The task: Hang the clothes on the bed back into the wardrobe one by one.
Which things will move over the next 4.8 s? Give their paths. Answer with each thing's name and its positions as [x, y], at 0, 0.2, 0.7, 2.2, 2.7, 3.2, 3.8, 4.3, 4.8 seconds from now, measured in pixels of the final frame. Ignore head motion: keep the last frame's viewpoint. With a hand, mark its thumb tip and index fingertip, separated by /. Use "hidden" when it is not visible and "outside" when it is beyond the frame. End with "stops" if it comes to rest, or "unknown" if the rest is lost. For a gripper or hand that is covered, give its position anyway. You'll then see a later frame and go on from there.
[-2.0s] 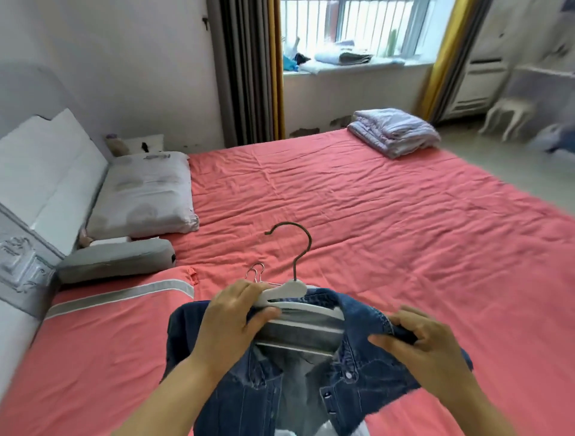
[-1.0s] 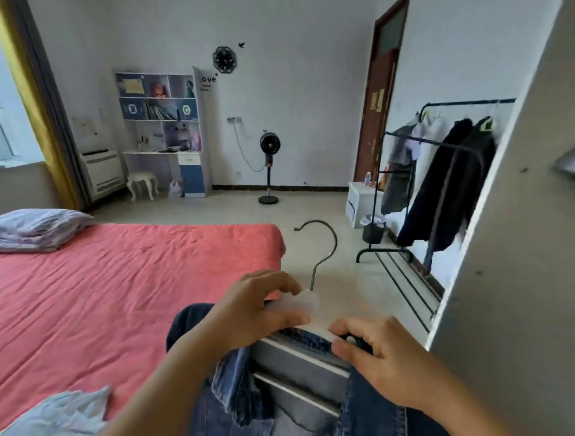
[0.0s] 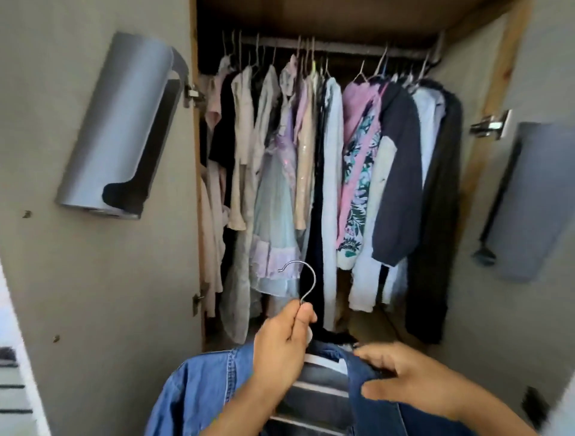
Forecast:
blue denim jacket on hanger: [305, 396] [351, 362] [365, 272] [371, 159] [351, 149] [356, 135] [361, 130] stops
left hand: [308, 308]/[316, 314] [360, 272]/[363, 293] [378, 185]/[385, 199] [346, 124]/[344, 119] [319, 125]/[314, 118] [322, 117]/[320, 111] [356, 82]/[360, 66] [353, 57]/[354, 40] [366, 69]/[372, 48]
right hand: [355, 389]/[344, 369] [401, 354]/[406, 343] [385, 270]/[382, 224] [387, 137]/[387, 107] [363, 110]/[368, 85] [361, 88]/[363, 70] [354, 88]/[353, 78] [354, 93]/[357, 73] [367, 93]/[365, 79]

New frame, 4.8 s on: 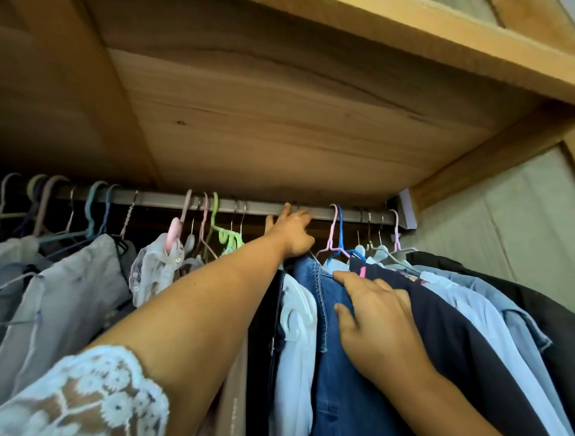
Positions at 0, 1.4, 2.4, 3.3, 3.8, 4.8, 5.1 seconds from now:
blue denim jacket on hanger: [340, 360] outside outside [406, 389] outside hidden hidden
left hand: [311, 237]/[315, 208] outside outside outside outside unknown
right hand: [336, 289]/[323, 259] outside outside outside outside unknown

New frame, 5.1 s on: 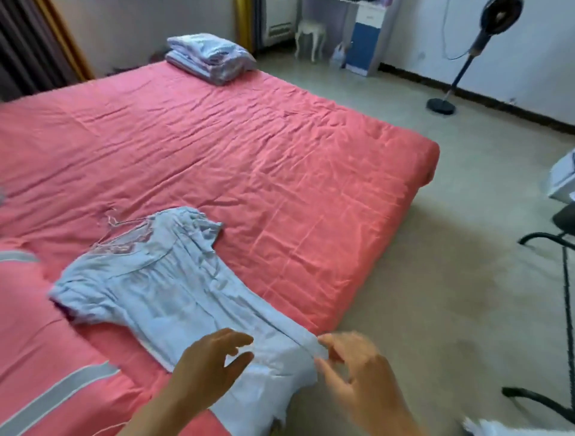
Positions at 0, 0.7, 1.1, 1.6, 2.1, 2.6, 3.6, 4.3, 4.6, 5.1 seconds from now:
plain white dress on wire hanger: [184, 301] [184, 301] [184, 301] [173, 295] [170, 287] [171, 271] [265, 373] outside outside hidden
left hand: [255, 357]/[256, 346] [179, 279]/[179, 281] [163, 252]/[161, 253] [147, 268]/[146, 265] [142, 263]/[141, 261] [92, 210]/[59, 210] [187, 163]/[207, 172] unknown
right hand: [315, 362]/[315, 341] [197, 253]/[194, 252] [181, 230]/[181, 229] [154, 218]/[154, 215] [153, 214]/[159, 216] [157, 188]/[173, 193] [334, 388]/[337, 351] unknown

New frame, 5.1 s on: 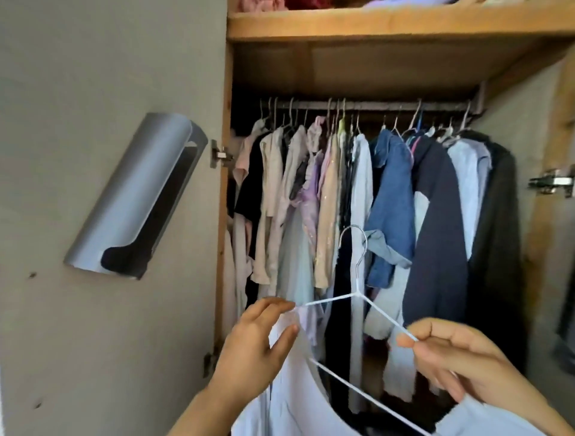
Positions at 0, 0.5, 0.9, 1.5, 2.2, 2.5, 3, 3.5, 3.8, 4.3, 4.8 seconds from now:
plain white dress on wire hanger: [292, 400] [392, 311] [377, 266] [409, 263] [404, 247] [393, 223] [406, 206] [399, 189] [397, 190] [392, 192] [379, 208]
left hand: [300, 322]/[300, 302] [351, 252]/[348, 243] [370, 196]/[374, 185] [366, 191]/[375, 173] [328, 207]/[324, 206] [332, 196]/[330, 190] [360, 134]/[365, 118] [352, 125]/[358, 114] [353, 131]/[359, 122] [363, 141]/[365, 131] [374, 179]/[373, 152]
right hand: [438, 377]/[397, 356] [454, 252]/[428, 252] [473, 222]/[450, 224] [411, 189]/[419, 194] [393, 169]/[391, 168] [376, 147]/[374, 148] [381, 137]/[381, 139] [373, 125]/[373, 128] [374, 126]/[376, 130] [366, 134]/[367, 128] [366, 211]/[371, 178]

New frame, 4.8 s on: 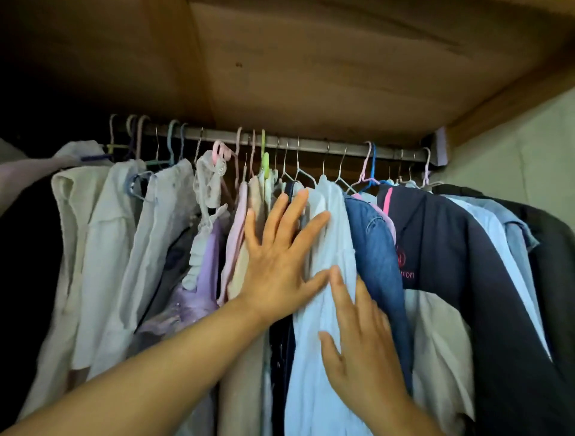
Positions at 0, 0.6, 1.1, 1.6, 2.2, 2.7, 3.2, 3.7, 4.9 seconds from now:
plain white dress on wire hanger: [328, 306] [349, 327] [348, 331] [347, 344] stops
left hand: [328, 266]/[323, 211] [305, 320]/[270, 309] [205, 311]/[207, 302] [202, 413]/[226, 372] unknown
right hand: [318, 339]/[325, 266] [357, 366]/[386, 292] [415, 361]/[403, 294] [375, 384]/[385, 319] unknown

